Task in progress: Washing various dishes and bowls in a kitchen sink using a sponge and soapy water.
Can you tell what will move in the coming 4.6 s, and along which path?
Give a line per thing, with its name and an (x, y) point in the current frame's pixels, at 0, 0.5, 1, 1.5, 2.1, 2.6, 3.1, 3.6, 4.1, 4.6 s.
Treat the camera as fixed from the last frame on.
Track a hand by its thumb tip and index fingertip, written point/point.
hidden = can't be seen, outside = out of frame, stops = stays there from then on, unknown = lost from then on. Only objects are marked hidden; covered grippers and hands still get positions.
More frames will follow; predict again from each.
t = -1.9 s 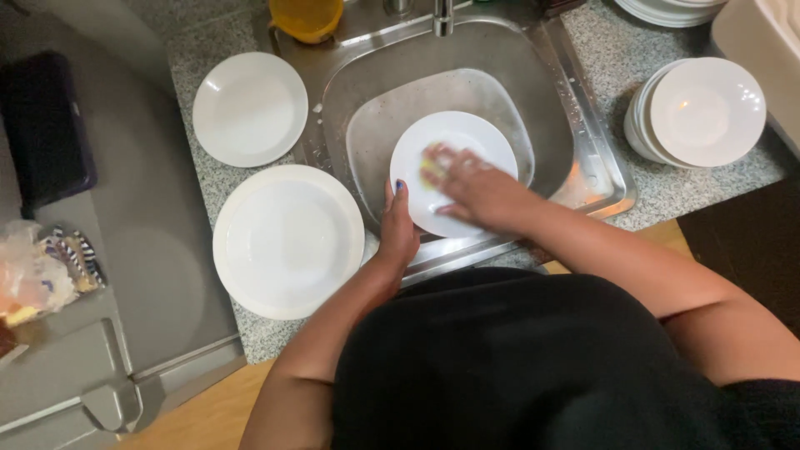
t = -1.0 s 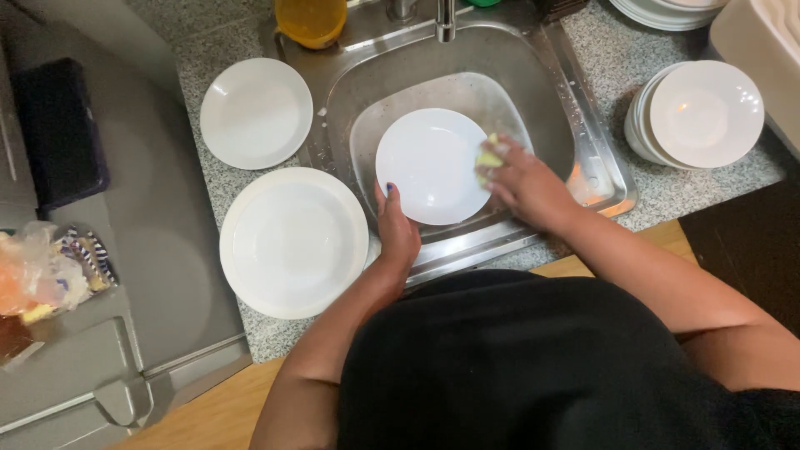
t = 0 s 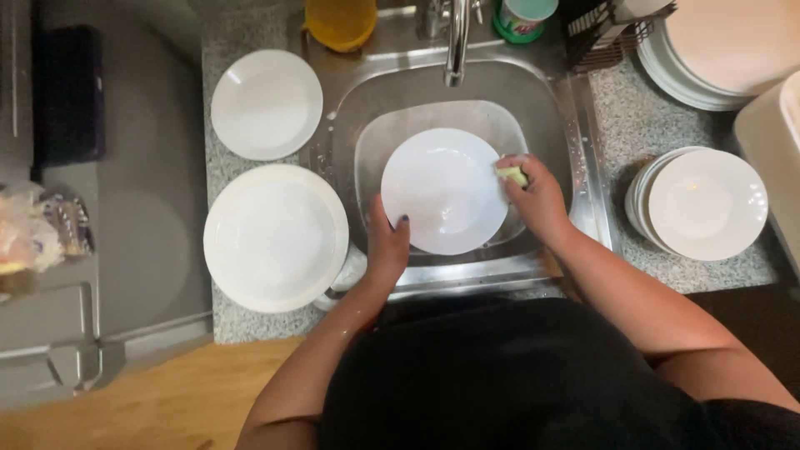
small white plate: (445, 191) (350, 210) (312, 228) (308, 224) (287, 226) stops
small white plate: (266, 105) (266, 105) (266, 105) (266, 105) (266, 105) (267, 91) (254, 86) (348, 106) (473, 177) (491, 171)
yellow sponge: (511, 175) (419, 198) (363, 224) (358, 219) (366, 126) (350, 90) (346, 88) (448, 111) (533, 147) (517, 159)
left hand: (404, 216)/(384, 186) (312, 240)/(275, 207) (295, 258)/(249, 230) (299, 257)/(253, 227) (290, 137)/(261, 119) (251, 127)/(250, 112) (247, 121)/(235, 114) (326, 143)/(313, 105) (432, 183)/(433, 171) (432, 177)/(435, 168)
right hand: (504, 181)/(499, 167) (412, 208)/(403, 190) (367, 235)/(356, 218) (361, 232)/(352, 214) (359, 130)/(357, 118) (338, 96)/(340, 81) (335, 91)/(334, 72) (434, 118)/(438, 101) (523, 153)/(531, 130) (510, 214)/(512, 167)

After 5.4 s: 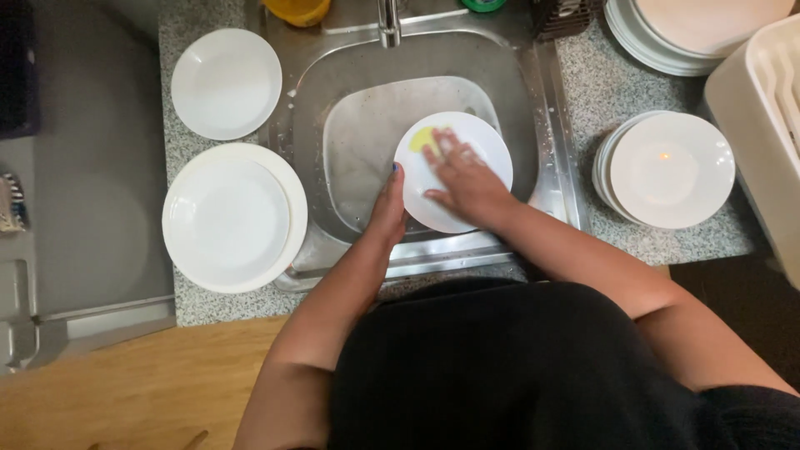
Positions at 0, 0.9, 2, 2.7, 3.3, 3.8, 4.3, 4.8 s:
small white plate: (452, 171) (439, 158) (445, 165) (465, 170) (452, 167) (450, 162) (435, 150) (450, 154)
yellow sponge: (426, 140) (456, 185) (469, 193) (524, 117) (441, 135) (472, 115) (482, 128) (458, 159)
left hand: (394, 166)/(412, 164) (387, 166)/(404, 159) (393, 167)/(410, 164) (432, 199)/(441, 185) (432, 199)/(440, 183) (428, 195)/(435, 183) (389, 168)/(412, 159) (385, 161)/(410, 156)
right hand: (427, 194)/(426, 147) (467, 226)/(456, 191) (477, 211)/(466, 190) (524, 112)/(523, 108) (441, 172)/(437, 130) (456, 146)/(462, 109) (467, 167)/(479, 122) (466, 180)/(467, 158)

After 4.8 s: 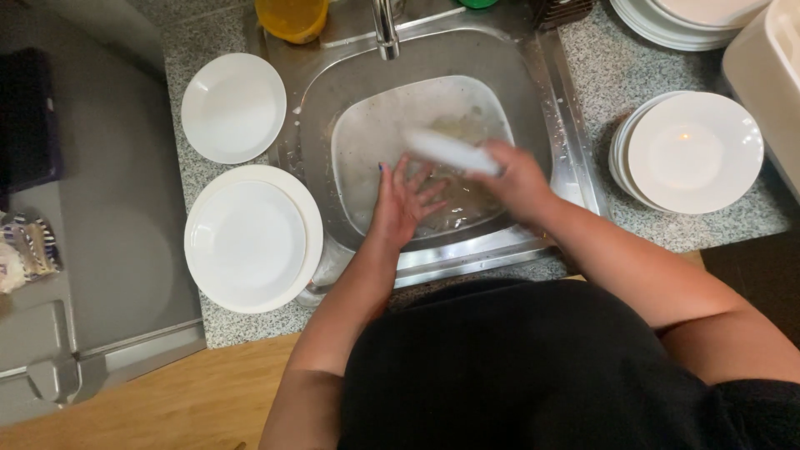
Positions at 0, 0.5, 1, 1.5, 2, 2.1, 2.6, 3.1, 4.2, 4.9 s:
small white plate: (451, 151) (432, 153) (461, 175) (435, 151) (440, 150) (433, 150) (458, 169) (437, 162) (460, 159) (456, 157)
yellow sponge: (459, 155) (438, 189) (430, 138) (424, 189) (415, 191) (426, 199) (419, 137) (457, 187) (428, 149) (464, 113)
left hand: (385, 164)/(410, 155) (385, 168)/(404, 158) (403, 170)/(425, 166) (382, 166)/(402, 156) (385, 166)/(404, 155) (381, 166)/(403, 155) (397, 168)/(421, 159) (376, 165)/(403, 156) (417, 184)/(424, 164) (419, 183)/(428, 165)
right hand: (470, 175)/(469, 152) (464, 219)/(445, 190) (442, 185)/(430, 145) (445, 233)/(430, 193) (436, 238)/(417, 199) (446, 235)/(429, 209) (426, 188)/(416, 139) (470, 201)/(458, 190) (447, 183)/(427, 152) (449, 159)/(454, 114)

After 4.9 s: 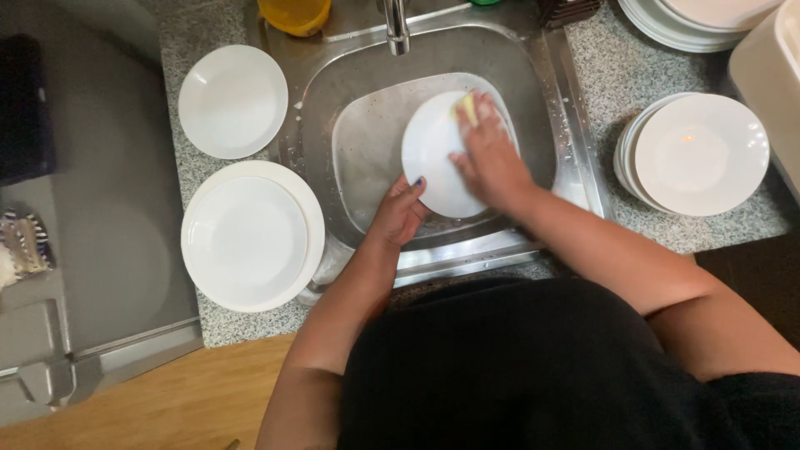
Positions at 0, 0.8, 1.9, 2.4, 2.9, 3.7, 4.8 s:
small white plate: (459, 154) (466, 159) (443, 169) (452, 170) (461, 179) (460, 175) (449, 162)
yellow sponge: (468, 109) (522, 122) (461, 176) (444, 188) (428, 164) (438, 142) (407, 176)
left hand: (422, 180)/(429, 162) (406, 167)/(418, 157) (393, 167)/(410, 159) (401, 168)/(405, 150) (406, 168)/(417, 153) (396, 165)/(417, 154) (383, 164)/(405, 154)
right hand: (452, 156)/(458, 110) (502, 132)/(497, 119) (473, 171)/(462, 150) (461, 202)/(437, 181) (440, 182)/(425, 154) (434, 182)/(429, 138) (417, 224)/(401, 178)

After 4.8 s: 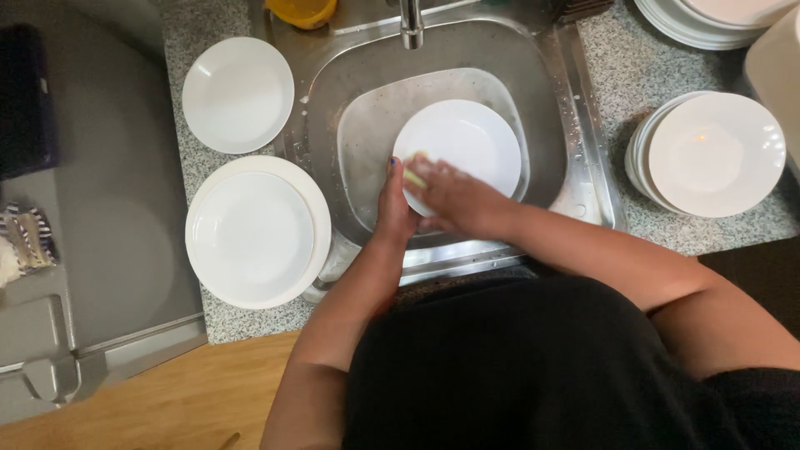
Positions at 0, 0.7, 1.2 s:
small white plate: (456, 161) (447, 164) (439, 166)
yellow sponge: (416, 174) (514, 147) (504, 145)
left hand: (390, 161)/(412, 152) (389, 159)/(400, 148) (389, 168)/(393, 160)
right hand: (424, 222)/(409, 175) (497, 158)/(501, 138) (491, 153)/(489, 138)

